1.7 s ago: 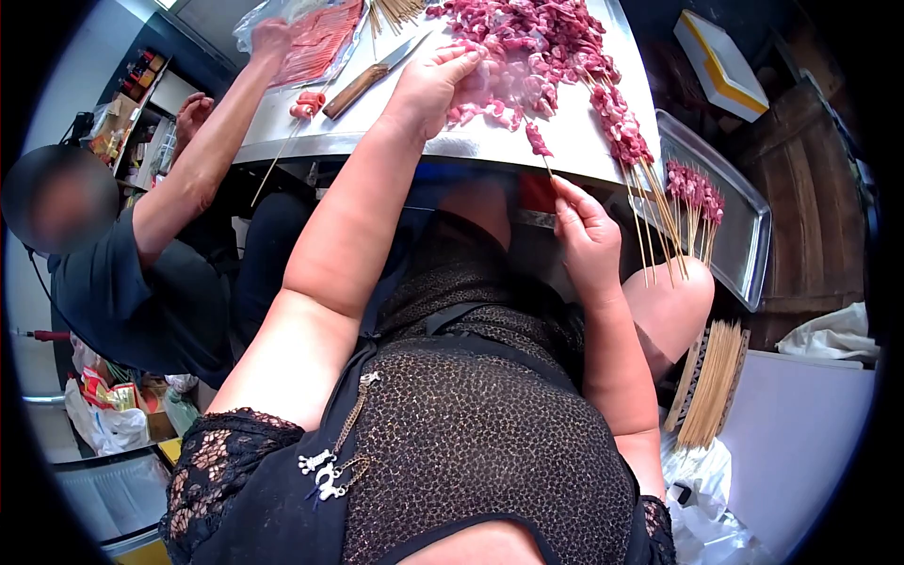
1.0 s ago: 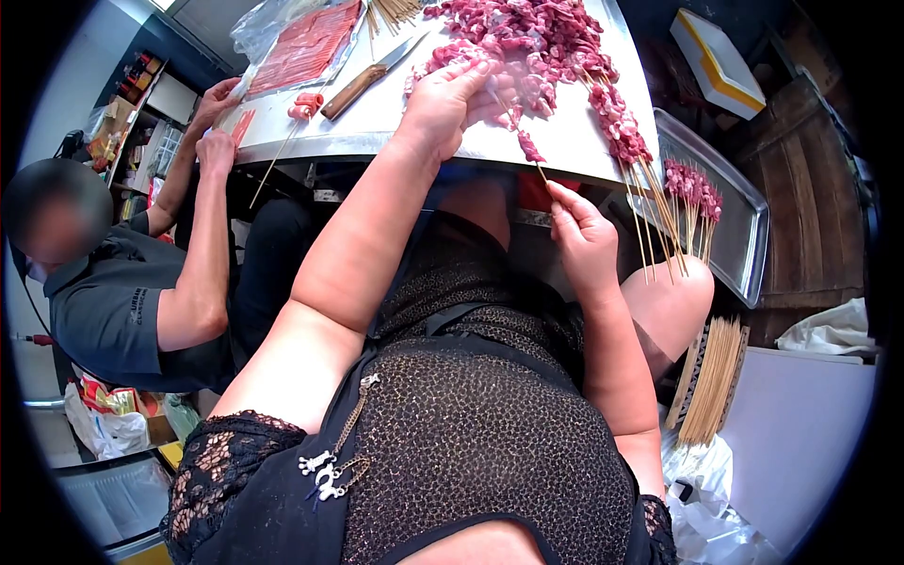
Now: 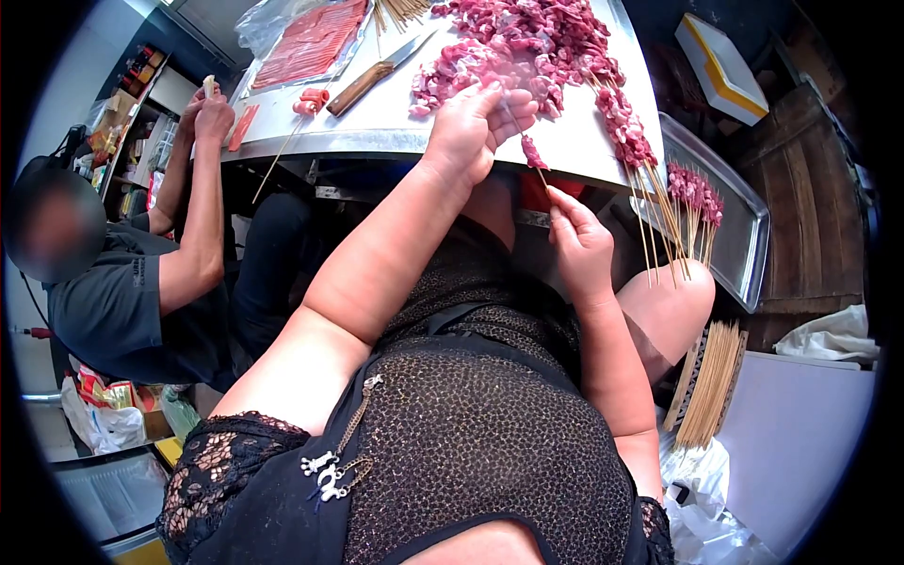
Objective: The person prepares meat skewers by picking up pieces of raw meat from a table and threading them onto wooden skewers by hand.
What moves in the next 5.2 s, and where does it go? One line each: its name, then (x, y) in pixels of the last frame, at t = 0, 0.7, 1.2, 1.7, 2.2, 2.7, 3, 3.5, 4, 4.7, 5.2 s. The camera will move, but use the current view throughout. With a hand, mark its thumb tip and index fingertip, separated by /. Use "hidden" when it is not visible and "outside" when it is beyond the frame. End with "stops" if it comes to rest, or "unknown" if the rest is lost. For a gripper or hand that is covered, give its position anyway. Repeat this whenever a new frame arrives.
small raw meat piece: (504, 83) (508, 80) (493, 85) (476, 74) (468, 77) (477, 81) (488, 85) (496, 84) (508, 86) (488, 73) (493, 81)
left hand: (492, 87)/(507, 87) (499, 83)/(515, 81) (481, 93)/(491, 79) (468, 76)/(485, 80) (455, 72)/(507, 93) (467, 83)/(489, 81) (478, 87)/(500, 86) (490, 88)/(511, 93) (505, 97)/(529, 106) (472, 71)/(500, 76) (479, 84)/(506, 85)

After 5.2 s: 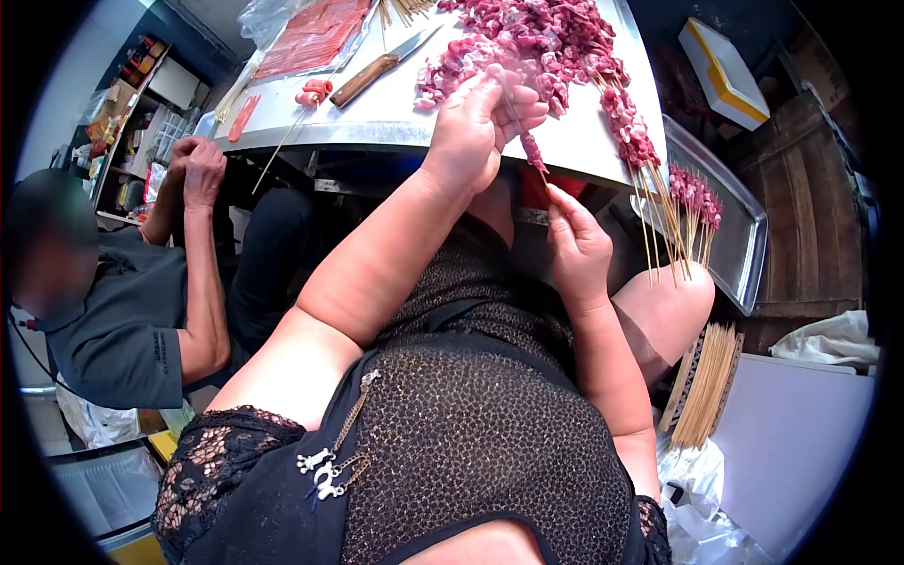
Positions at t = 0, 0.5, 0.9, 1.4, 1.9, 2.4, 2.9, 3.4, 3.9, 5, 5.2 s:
wooden skewer with meat pieces: (535, 155) (527, 154) (526, 160) (537, 143) (537, 144) (535, 153) (533, 145) (551, 158) (583, 143) (546, 163) (548, 166)
small raw meat piece: (503, 76) (504, 84) (505, 88) (521, 93) (517, 86) (521, 102) (525, 124) (549, 147) (577, 120) (536, 146) (537, 149)
left hand: (489, 79)/(515, 81) (488, 83)/(513, 70) (489, 82)/(511, 95) (508, 83)/(538, 88) (501, 71)/(526, 74) (512, 88)/(523, 97) (514, 96)/(527, 107) (542, 132)/(561, 139) (518, 86)/(524, 79) (492, 67)/(497, 61) (495, 69)/(499, 61)
right hand: (551, 211)/(550, 192) (543, 211)/(534, 190) (540, 213)/(533, 192) (552, 200)/(542, 180) (549, 196)/(551, 173) (542, 205)/(539, 183) (548, 197)/(533, 180) (560, 181)/(547, 168) (589, 177)/(578, 168) (562, 202)/(554, 193) (564, 204)/(557, 193)

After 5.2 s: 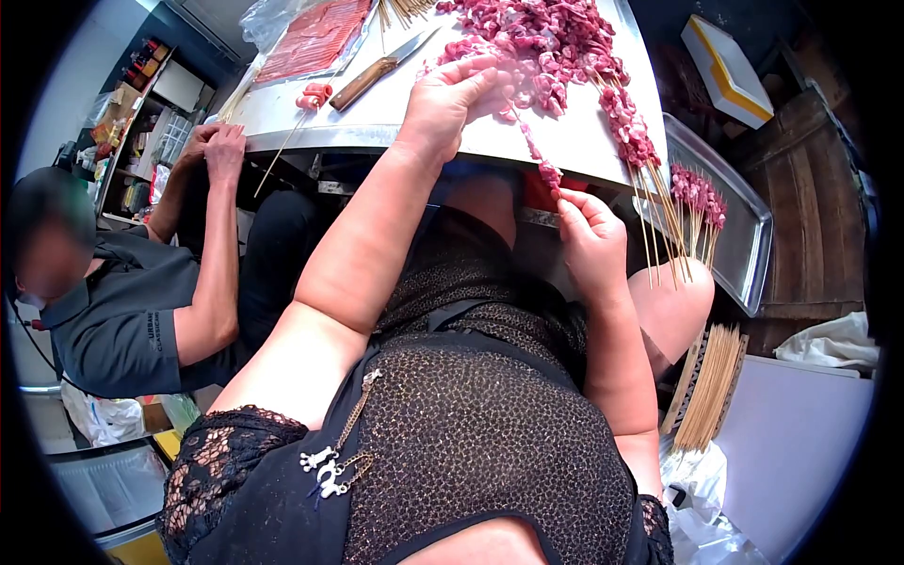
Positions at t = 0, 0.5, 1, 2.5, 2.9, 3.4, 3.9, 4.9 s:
wooden skewer with meat pieces: (545, 167) (547, 169) (544, 169) (584, 153) (555, 162) (547, 165) (576, 160) (551, 164)
small raw meat piece: (503, 68) (521, 107) (507, 81) (576, 114) (543, 127) (534, 131) (569, 131) hidden
left hand: (489, 70)/(494, 62) (514, 100)/(515, 78) (491, 81)/(513, 82) (508, 72)/(512, 71) (498, 67)/(514, 75) (503, 68)/(515, 73) (502, 74)/(507, 68) (498, 66)/(527, 79)
right hand: (562, 204)/(555, 194) (564, 204)/(558, 192) (561, 208)/(555, 196) (590, 189)/(581, 178) (567, 199)/(559, 188) (562, 204)/(555, 192) (578, 199)/(578, 183) (562, 206)/(560, 191)

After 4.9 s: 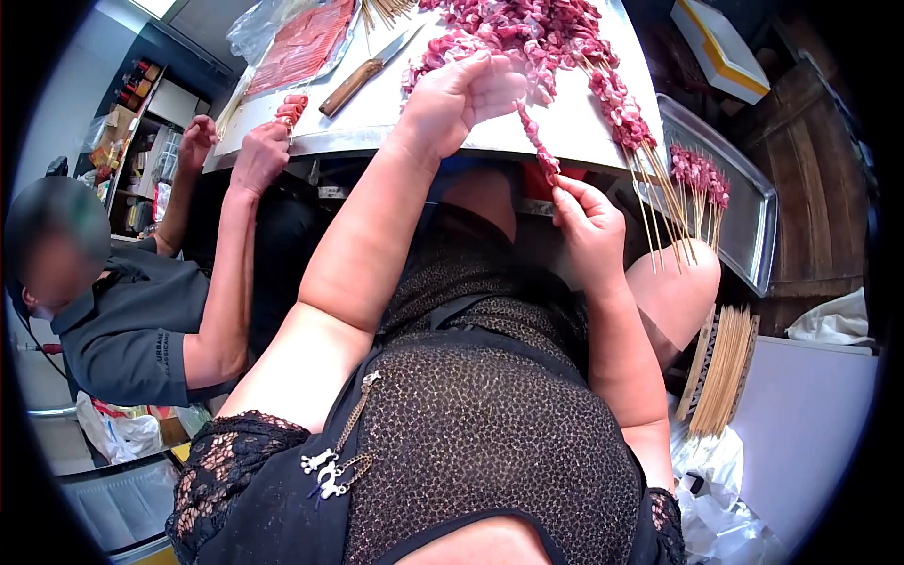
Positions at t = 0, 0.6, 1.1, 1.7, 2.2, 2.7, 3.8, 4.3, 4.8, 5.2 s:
wooden skewer with meat pieces: (542, 153) (538, 154) (537, 150) (540, 153) (539, 155) (539, 143) (529, 176) hidden hidden hidden
bunch of meat skewers: (634, 140) (634, 140) (634, 140) (634, 140) (634, 140) (634, 140) (634, 140) (636, 133) (752, 173) (740, 223)
small raw meat piece: (497, 56) (493, 58) (493, 60) (503, 70) (511, 76) (523, 103) hidden hidden hidden hidden
left hand: (479, 58)/(510, 68) (475, 59)/(501, 68) (481, 62)/(511, 67) (473, 68)/(505, 71) (480, 69)/(510, 75) (493, 75)/(518, 74) (490, 72)/(524, 83) (526, 72)/(530, 61) (578, 108)/(592, 89) (580, 110)/(588, 93)
right hand: (557, 194)/(554, 180) (555, 195)/(551, 182) (553, 192)/(548, 178) (561, 198)/(558, 182) (558, 199)/(554, 183) (556, 188)/(550, 170) (541, 222)/(533, 205) (647, 179)/(674, 151) (744, 230)/(744, 229) (747, 255)/(752, 254)

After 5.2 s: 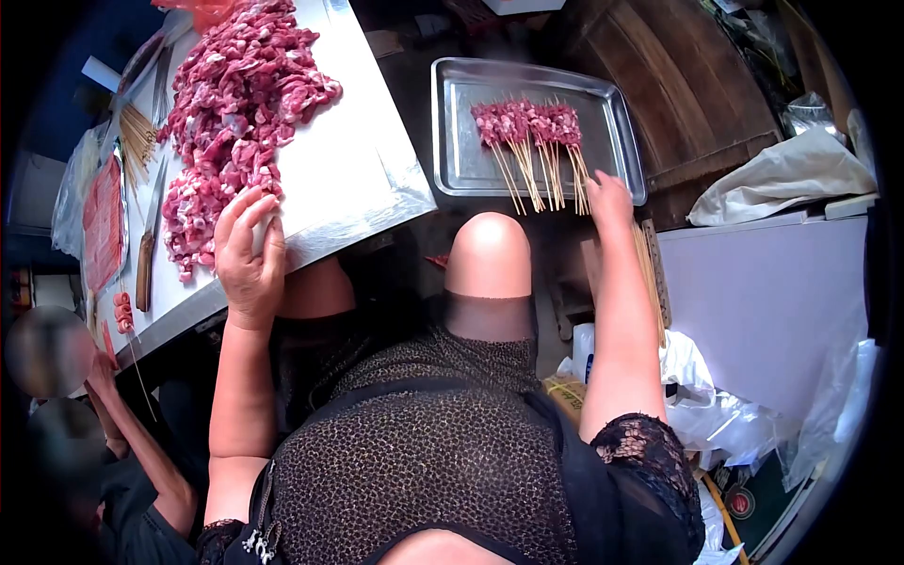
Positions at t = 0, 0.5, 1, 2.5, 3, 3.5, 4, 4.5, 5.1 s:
handful of bare wooden skewers: hidden hidden (659, 270) (327, 223) (335, 224) (340, 225) (350, 176) (348, 197) (327, 227)
dark red meat piece: hidden hidden hidden (209, 203) (208, 205) (220, 210) (306, 216) (309, 236) (299, 257)
fatty pink meat piece: hidden hidden hidden hidden hidden hidden hidden (211, 200) (188, 200)
left hand: (274, 220)/(271, 199) (213, 220)/(201, 202) (247, 200)/(235, 200) (200, 212)/(217, 196) (197, 212)/(216, 193) (210, 217)/(227, 202) (255, 222)/(263, 212) (221, 217)/(229, 217) (188, 203)/(206, 187)
right hand: (594, 184)/(602, 177) (621, 332)/(622, 334) (645, 306)/(652, 300) (335, 295)/(331, 282) (343, 296)/(338, 283) (347, 299)/(341, 287) (340, 267)/(337, 254) (344, 281)/(340, 270) (336, 296)/(330, 288)

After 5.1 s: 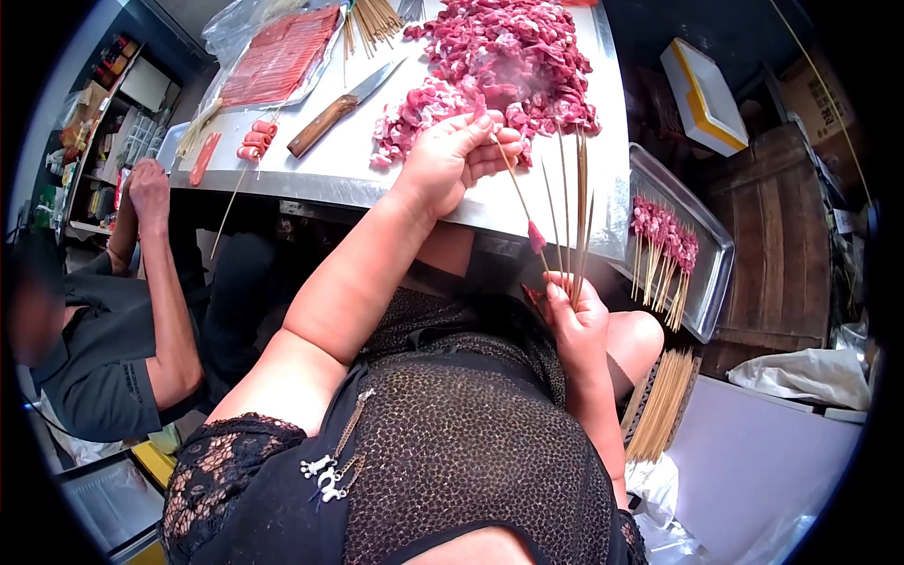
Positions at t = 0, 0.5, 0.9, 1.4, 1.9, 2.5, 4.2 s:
handful of bare wooden skewers: (581, 233) (579, 236) (584, 224) (591, 241) (594, 239) (648, 227) (575, 227)
dark red meat piece: (537, 237) (538, 240) (533, 226) (537, 240) (539, 238) (588, 217) (522, 235)
fatty pink meat piece: (483, 116) (493, 135) (510, 128) (506, 149) (522, 165) (585, 191) (515, 209)
left hand: (488, 119)/(505, 122) (493, 138)/(512, 144) (505, 138)/(526, 141) (500, 137)/(517, 140) (515, 159)/(533, 159) (527, 140)/(520, 134) (444, 88)/(461, 102)
right hand: (552, 287)/(545, 277) (555, 286)/(549, 277) (545, 281)/(540, 270) (549, 291)/(544, 281) (548, 291)/(543, 280) (589, 272)/(584, 260) (542, 282)/(535, 272)

